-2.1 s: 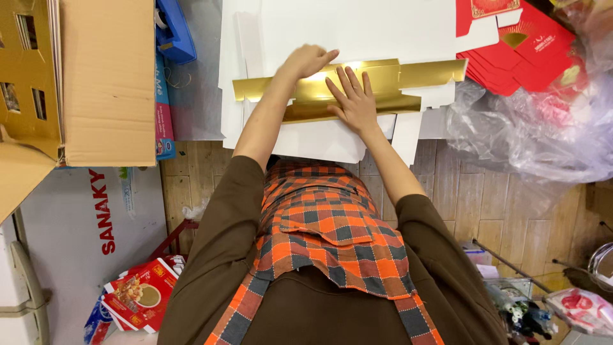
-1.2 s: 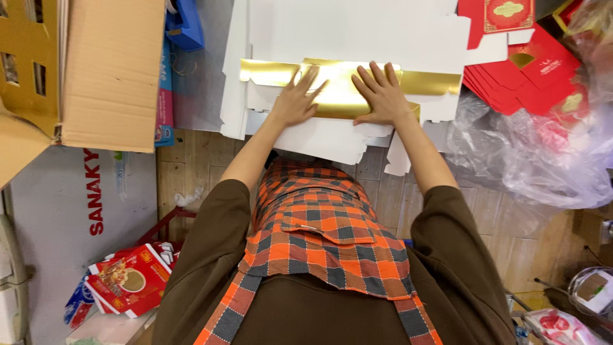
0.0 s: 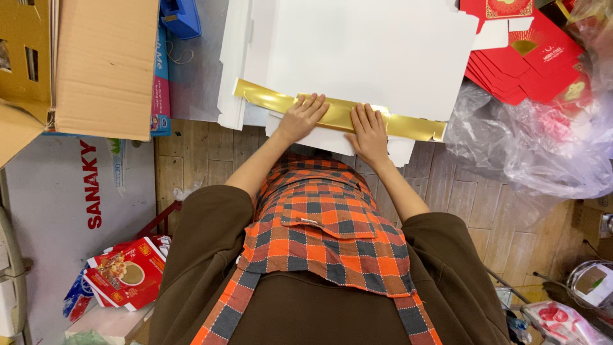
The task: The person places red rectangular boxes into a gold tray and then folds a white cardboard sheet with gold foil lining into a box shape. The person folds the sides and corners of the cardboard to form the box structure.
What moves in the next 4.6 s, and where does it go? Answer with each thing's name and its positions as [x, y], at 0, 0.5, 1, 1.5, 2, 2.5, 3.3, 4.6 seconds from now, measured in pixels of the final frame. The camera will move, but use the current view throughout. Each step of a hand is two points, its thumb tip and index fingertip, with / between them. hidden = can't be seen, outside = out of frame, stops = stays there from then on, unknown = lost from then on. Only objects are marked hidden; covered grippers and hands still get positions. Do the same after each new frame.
white cardboard box blank with gold foil: [352, 56] [352, 61] [350, 61] [352, 62] [353, 57] [356, 40] [353, 54] [369, 69]
left hand: [318, 114]/[326, 102] [318, 109]/[319, 109] [322, 131]/[322, 108] [320, 123]/[321, 114] [328, 114]/[322, 102] [332, 105]/[325, 90] [341, 105]/[344, 76] [300, 123]/[327, 108]
right hand: [349, 132]/[354, 109] [361, 114]/[357, 113] [344, 132]/[354, 113] [346, 138]/[355, 119] [349, 120]/[360, 108] [353, 106]/[363, 98] [346, 102]/[358, 70] [366, 173]/[357, 180]

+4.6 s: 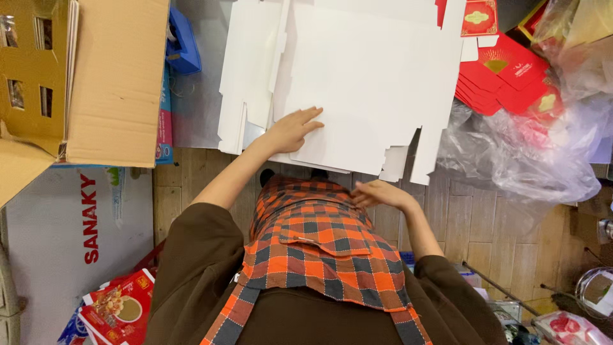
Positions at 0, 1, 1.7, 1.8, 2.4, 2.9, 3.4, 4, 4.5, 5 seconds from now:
white cardboard box blank with gold foil: [356, 81] [339, 71] [333, 62] [333, 63] [334, 62] [337, 66] [340, 76] [342, 81] stops
left hand: [295, 133]/[320, 118] [276, 115]/[274, 109] [323, 122]/[321, 84] [320, 124]/[321, 84] [315, 125]/[316, 80] [315, 123]/[311, 96] [317, 147]/[312, 122] [316, 147]/[311, 129] [318, 151]/[317, 133] [317, 125]/[314, 117]
right hand: [360, 178]/[352, 186] [380, 123]/[384, 112] [326, 122]/[328, 90] [332, 127]/[330, 91] [334, 126]/[346, 84] [336, 122]/[345, 100] [337, 144]/[343, 125] [340, 147]/[348, 126] [337, 149]/[347, 134] [343, 130]/[351, 120]

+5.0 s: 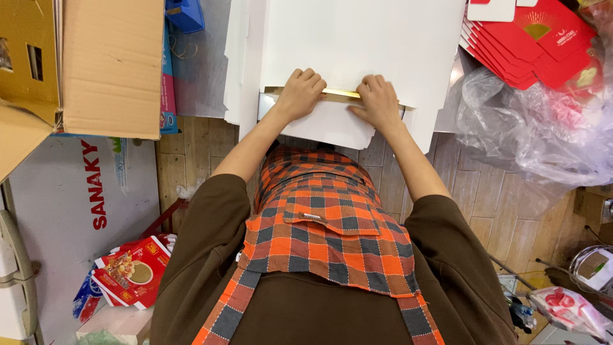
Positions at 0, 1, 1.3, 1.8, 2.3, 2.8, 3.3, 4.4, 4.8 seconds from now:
white cardboard box blank with gold foil: [354, 48] [349, 36] [350, 34] [350, 52] [453, 6] [388, 46] [369, 54] [369, 39] [365, 36]
left hand: [322, 99]/[319, 90] [334, 98]/[337, 62] [333, 105]/[332, 79] [324, 131]/[324, 129] [310, 41]/[332, 25] [324, 89]/[331, 62] [355, 111]/[366, 93] [383, 63]/[357, 78] [337, 6]/[325, 21]
right hand: [351, 105]/[361, 94] [341, 91]/[352, 58] [371, 71]/[383, 51] [463, 84]/[460, 83] [472, 119]/[476, 105] [367, 142]/[357, 137] [354, 140]/[340, 141] [346, 104]/[342, 90] [336, 88]/[340, 59]

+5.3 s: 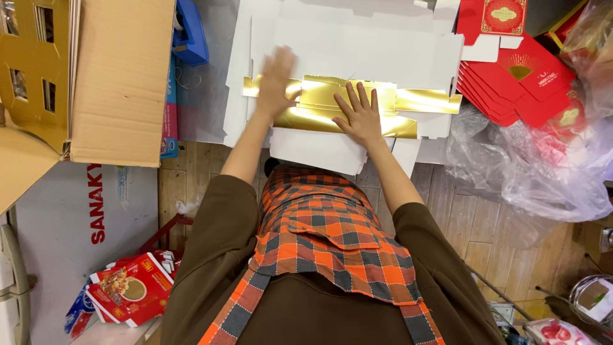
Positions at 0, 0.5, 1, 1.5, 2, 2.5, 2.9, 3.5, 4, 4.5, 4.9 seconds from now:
white cardboard box blank with gold foil: [350, 67] [352, 65] [353, 74] [353, 67] [356, 74] [357, 73] [355, 79] [358, 84] stops
left hand: [303, 91]/[298, 60] [337, 117]/[335, 82] [330, 137]/[335, 93] [327, 127]/[330, 114] [326, 127]/[328, 122] [332, 156]/[328, 133] [331, 160]/[328, 142] [332, 156]/[331, 143] [330, 156]/[332, 137] stops
right hand: [334, 118]/[336, 93] [365, 117]/[380, 85] [361, 141]/[374, 102] [355, 138]/[362, 113] [358, 134]/[358, 127] [343, 156]/[353, 134] [353, 163]/[361, 130] [353, 158]/[361, 142] stops

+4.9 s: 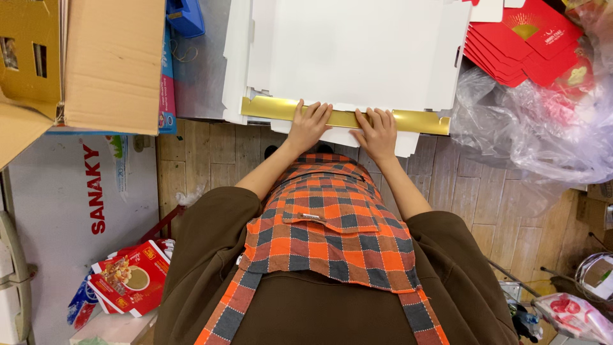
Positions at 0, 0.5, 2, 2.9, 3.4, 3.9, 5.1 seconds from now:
white cardboard box blank with gold foil: [352, 53] [348, 42] [344, 31] [360, 23] [368, 39] [346, 47] [330, 60]
left hand: [330, 128]/[331, 106] [331, 101]/[322, 87] [321, 71]/[316, 62] [247, 43]/[225, 16] [279, 78]/[281, 61] [293, 76]/[274, 47] [268, 125]/[267, 108]
right hand: [350, 131]/[358, 111] [360, 99]/[364, 92] [347, 106]/[352, 92] [428, 82]/[446, 71] [406, 97]/[408, 91] [384, 98]/[399, 63] [399, 147]/[378, 107]

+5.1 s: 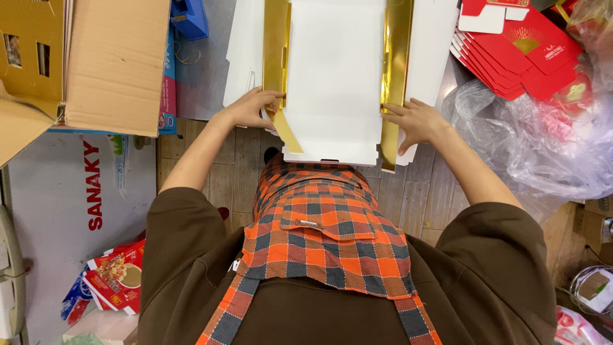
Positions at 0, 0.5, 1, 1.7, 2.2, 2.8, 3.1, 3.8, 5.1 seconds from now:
white cardboard box blank with gold foil: [335, 67] [337, 60] [321, 56] [324, 56] [326, 55] [334, 59] [334, 58] [327, 54] [311, 79]
left hand: [273, 128]/[272, 111] [284, 83]/[280, 70] [311, 85]/[309, 81] [314, 90]/[323, 80] [311, 93]/[322, 79] [282, 118]/[275, 109] [285, 113]/[285, 101] [260, 86]/[260, 75] [381, 122]/[385, 105]
right hand: [399, 154]/[381, 114] [383, 102]/[389, 99] [327, 78]/[337, 81] [330, 89]/[337, 84] [331, 91]/[336, 88] [342, 98]/[347, 96] [348, 95]/[353, 86] [388, 109]/[399, 97] [405, 92]/[407, 78]

